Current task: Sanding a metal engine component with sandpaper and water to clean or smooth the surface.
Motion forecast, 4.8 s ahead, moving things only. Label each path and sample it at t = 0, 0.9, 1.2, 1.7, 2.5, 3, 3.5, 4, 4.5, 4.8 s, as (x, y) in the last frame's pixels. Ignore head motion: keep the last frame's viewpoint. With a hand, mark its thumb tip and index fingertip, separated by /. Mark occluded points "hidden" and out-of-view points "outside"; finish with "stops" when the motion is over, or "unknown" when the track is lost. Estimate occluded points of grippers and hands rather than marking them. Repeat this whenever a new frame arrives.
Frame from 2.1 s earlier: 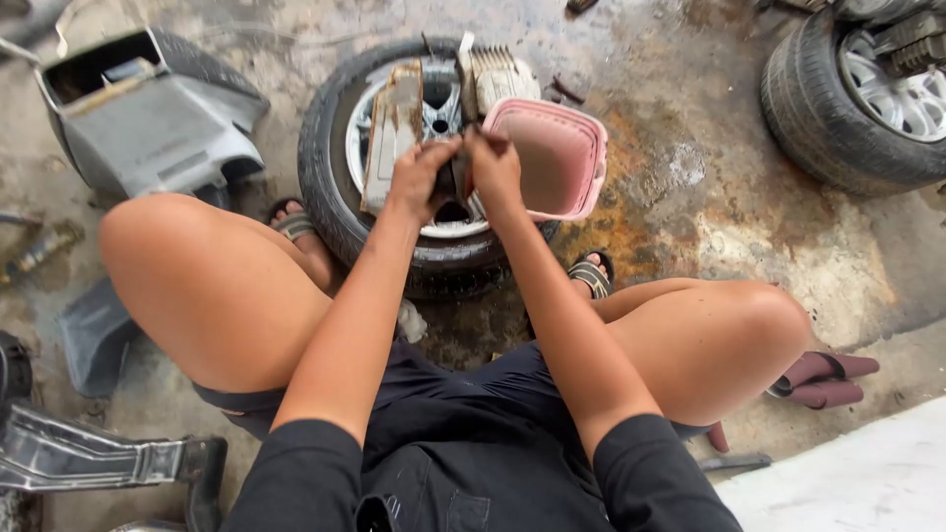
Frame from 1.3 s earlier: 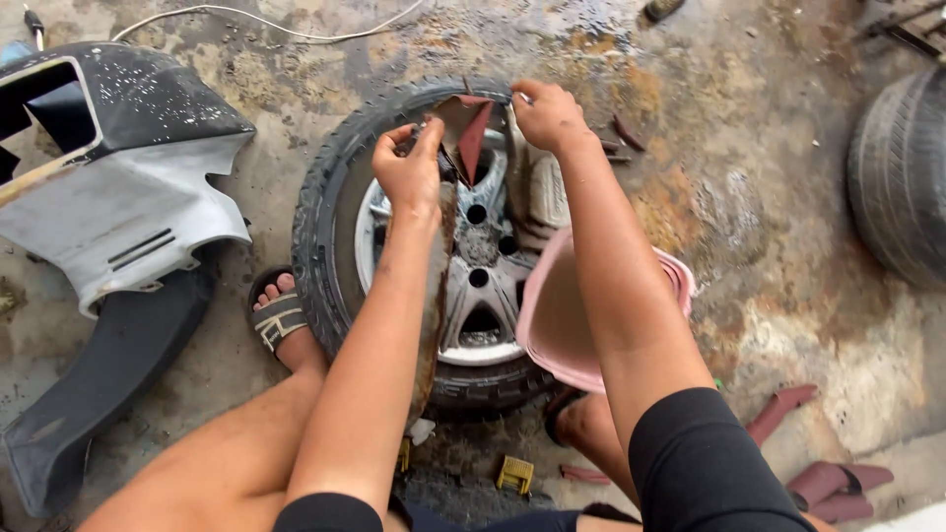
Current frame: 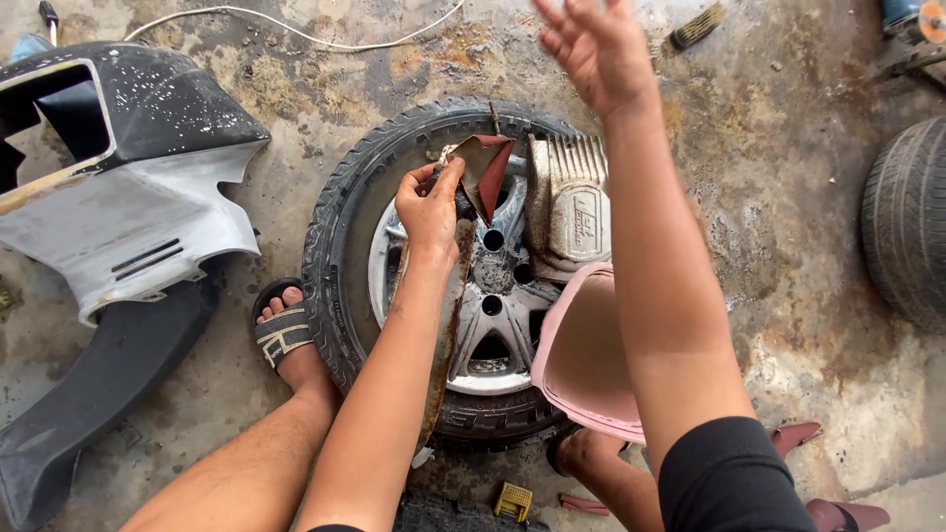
small dark rusty metal bracket part: (439, 170) (383, 207) (351, 212) (396, 290) (408, 305) (399, 268) (406, 273) (413, 271) (399, 263) (402, 262)
folded piece of maroon sandpaper: (486, 170) (416, 194) (403, 199) (438, 261) (437, 295) (434, 271) (445, 259) (447, 249) (437, 265) (442, 264)
left hand: (456, 163)/(442, 168) (401, 193)/(378, 195) (340, 177)/(338, 196) (380, 246)/(380, 268) (401, 263)/(396, 277) (388, 223)/(384, 238) (404, 234)/(395, 245) (412, 237)/(404, 247) (385, 222)/(385, 236) (385, 222)/(388, 236)
right hand: (572, 8)/outside (413, 203)/(423, 169) (393, 180)/(387, 167) (416, 274)/(429, 257) (413, 284)/(432, 294) (409, 264)/(423, 271) (408, 247)/(430, 244) (416, 238)/(440, 227) (407, 252)/(427, 242) (411, 256)/(434, 247)

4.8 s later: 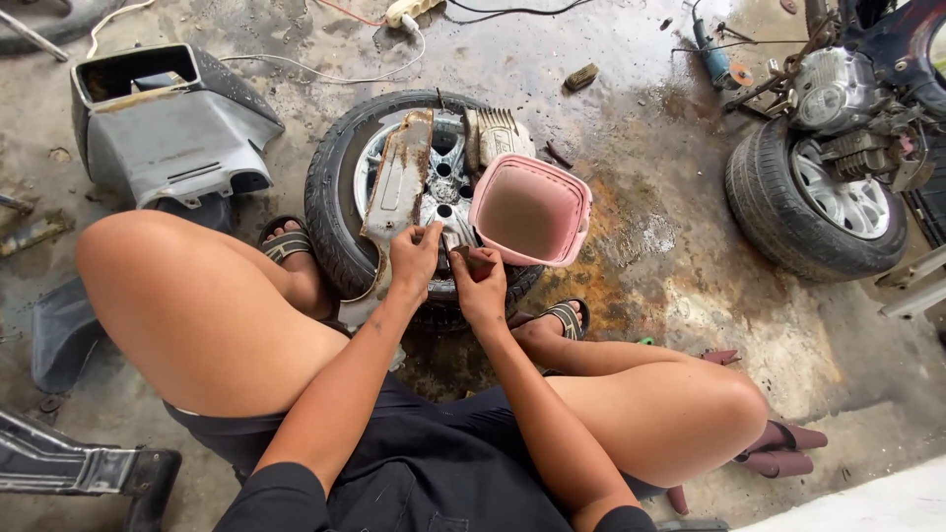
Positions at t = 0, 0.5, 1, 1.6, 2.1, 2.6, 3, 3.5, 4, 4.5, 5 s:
small dark rusty metal bracket part: (443, 257) (454, 261) (450, 263) (453, 271) (450, 262) (454, 272) (443, 263) (453, 268) (459, 273) (453, 253) (453, 257)
left hand: (436, 225)/(436, 240) (458, 230)/(454, 243) (451, 232)/(446, 244) (452, 236)/(448, 249) (449, 230)/(445, 244) (455, 242)/(451, 256) (442, 230)/(437, 246) (453, 229)/(445, 257) (457, 238)/(453, 263) (441, 217)/(436, 242) (449, 220)/(443, 245)

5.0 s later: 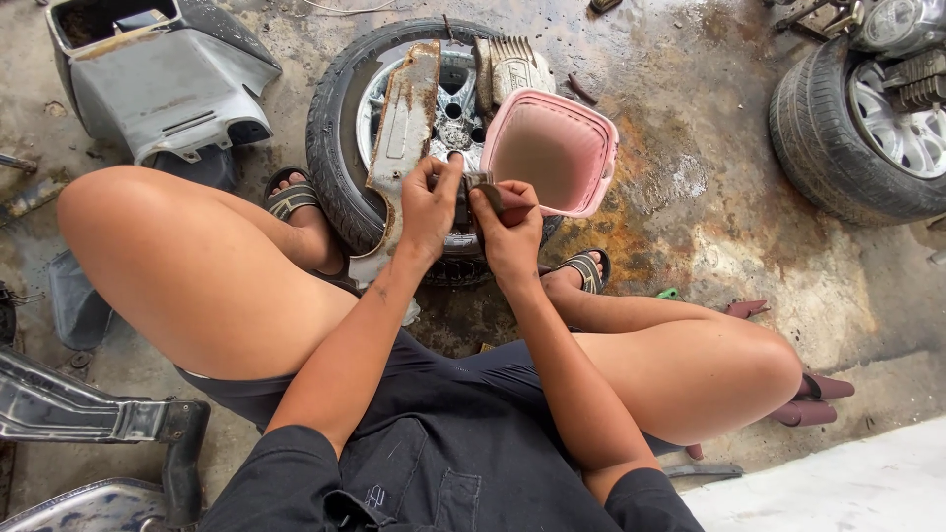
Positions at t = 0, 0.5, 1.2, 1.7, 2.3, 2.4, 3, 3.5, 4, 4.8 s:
small dark rusty metal bracket part: (467, 197) (473, 209) (459, 207) (456, 203) (461, 203) (474, 201) (476, 197) (468, 186) (460, 175) (461, 176)
folded piece of maroon sandpaper: (503, 199) (509, 199) (493, 206) (493, 210) (496, 197) (511, 188) (523, 196) (518, 194) (511, 197) (506, 193)
left hand: (462, 154)/(456, 183) (472, 178)/(469, 197) (456, 173)/(454, 191) (454, 162)/(450, 186) (458, 159)/(457, 181) (471, 165)/(466, 194) (459, 148)/(447, 181) (451, 135)/(443, 171) (465, 149)/(452, 142) (468, 155)/(446, 144)
right hand: (473, 191)/(494, 188) (482, 181)/(501, 184) (467, 187)/(490, 189) (467, 191)/(490, 192) (470, 180)/(493, 180) (485, 168)/(507, 168) (531, 170)/(530, 179) (503, 186)/(515, 183) (495, 189)/(505, 189) (492, 195)/(509, 184)

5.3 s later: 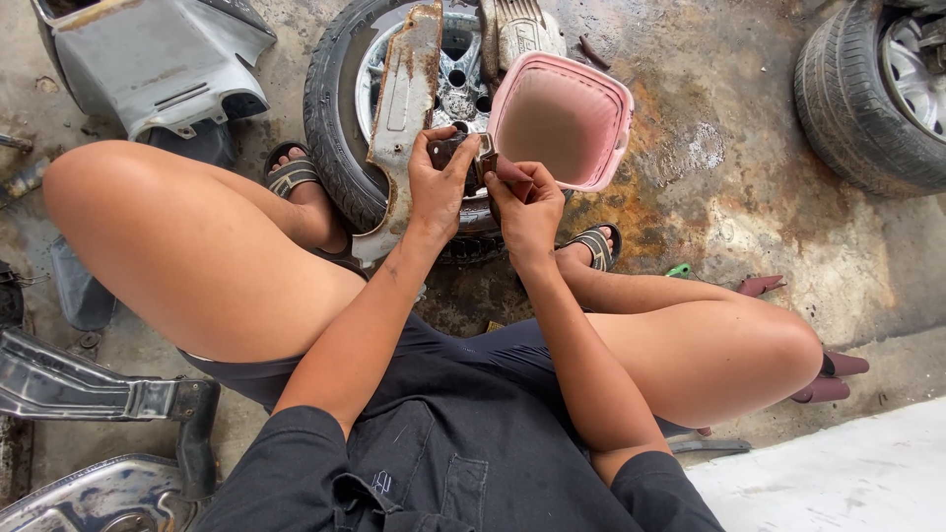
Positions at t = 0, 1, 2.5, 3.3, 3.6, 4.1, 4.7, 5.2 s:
small dark rusty metal bracket part: (464, 154) (472, 179) (460, 197) (450, 189) (453, 191) (457, 200) (457, 194) (449, 184)
folded piece of maroon sandpaper: (510, 176) (510, 182) (490, 189) (481, 186) (479, 188) (490, 189) (489, 186) (471, 192)
left hand: (477, 134)/(456, 131) (470, 141)/(463, 157) (457, 165)/(452, 179) (443, 150)/(442, 165) (441, 155)/(449, 170) (445, 169)/(455, 183) (441, 164)/(453, 182) (431, 157)/(439, 173)
right hand: (486, 174)/(502, 170) (481, 173)/(497, 178) (470, 185)/(484, 171) (455, 193)/(470, 160) (456, 191)/(474, 165) (470, 186)/(488, 172) (468, 182)/(479, 164) (456, 200)/(473, 162)

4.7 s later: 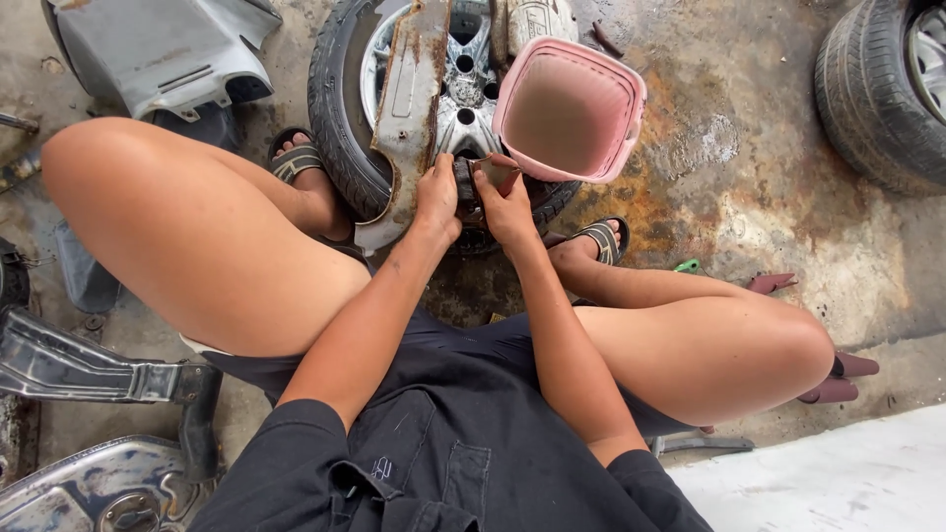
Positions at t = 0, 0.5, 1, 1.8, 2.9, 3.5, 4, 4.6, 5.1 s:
folded piece of maroon sandpaper: (498, 174) (480, 180) (502, 173) (499, 178) (516, 173) (520, 167) (500, 180) (508, 176) (502, 187)
left hand: (450, 151)/(461, 169) (440, 143)/(447, 160) (456, 143)/(448, 154) (459, 152)/(466, 168) (481, 152)/(483, 170) (470, 153)/(475, 171) (454, 149)/(461, 166) (459, 142)/(465, 161) (451, 137)/(458, 151)
right hand: (477, 169)/(489, 152) (464, 188)/(483, 149) (476, 164)/(511, 135) (475, 173)/(509, 145) (492, 173)/(524, 151) (492, 165)/(531, 138) (473, 178)/(512, 150) (487, 175)/(520, 151) (480, 187)/(513, 166)

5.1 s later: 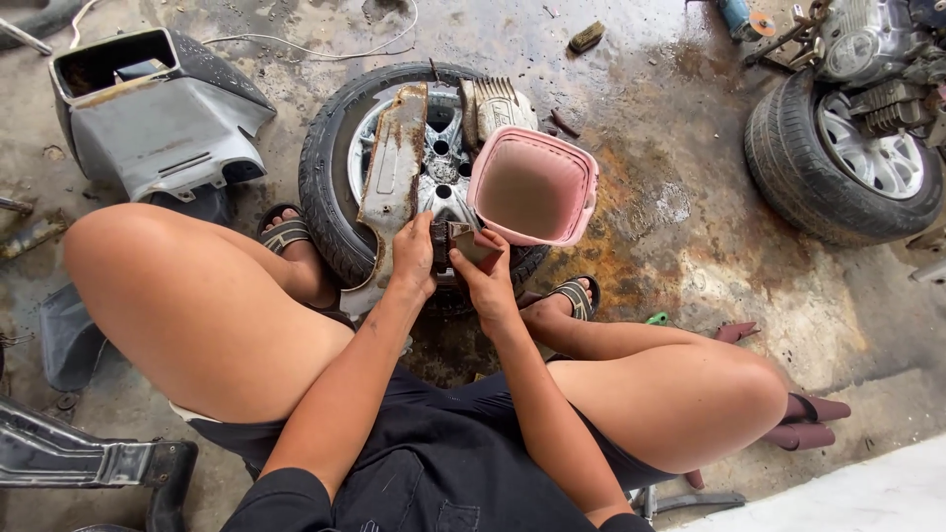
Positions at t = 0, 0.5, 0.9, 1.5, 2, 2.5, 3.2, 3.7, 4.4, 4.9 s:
small dark rusty metal bracket part: (448, 244) (463, 255) (450, 237) (458, 238) (461, 246) (460, 244) (457, 248) (463, 254) (457, 232) (478, 221)
folded piece of maroon sandpaper: (476, 248) (496, 232) (476, 246) (485, 244) (491, 246) (493, 245) (492, 254) (498, 244) (490, 239) (508, 247)
left hand: (429, 209)/(436, 221) (453, 226)/(457, 245) (430, 205)/(437, 222) (444, 202)/(439, 211) (446, 213)/(449, 238) (440, 215)/(450, 237) (440, 217)/(444, 238) (448, 222)/(454, 243) (433, 195)/(439, 214) (454, 183)/(465, 202)
right hand: (456, 249)/(484, 230) (474, 228)/(504, 216) (454, 242)/(473, 228) (470, 241)/(478, 235) (472, 233)/(484, 230) (473, 235)/(481, 239) (467, 240)/(476, 242) (476, 229)/(484, 228) (472, 231)/(494, 224) (499, 235)/(511, 232)

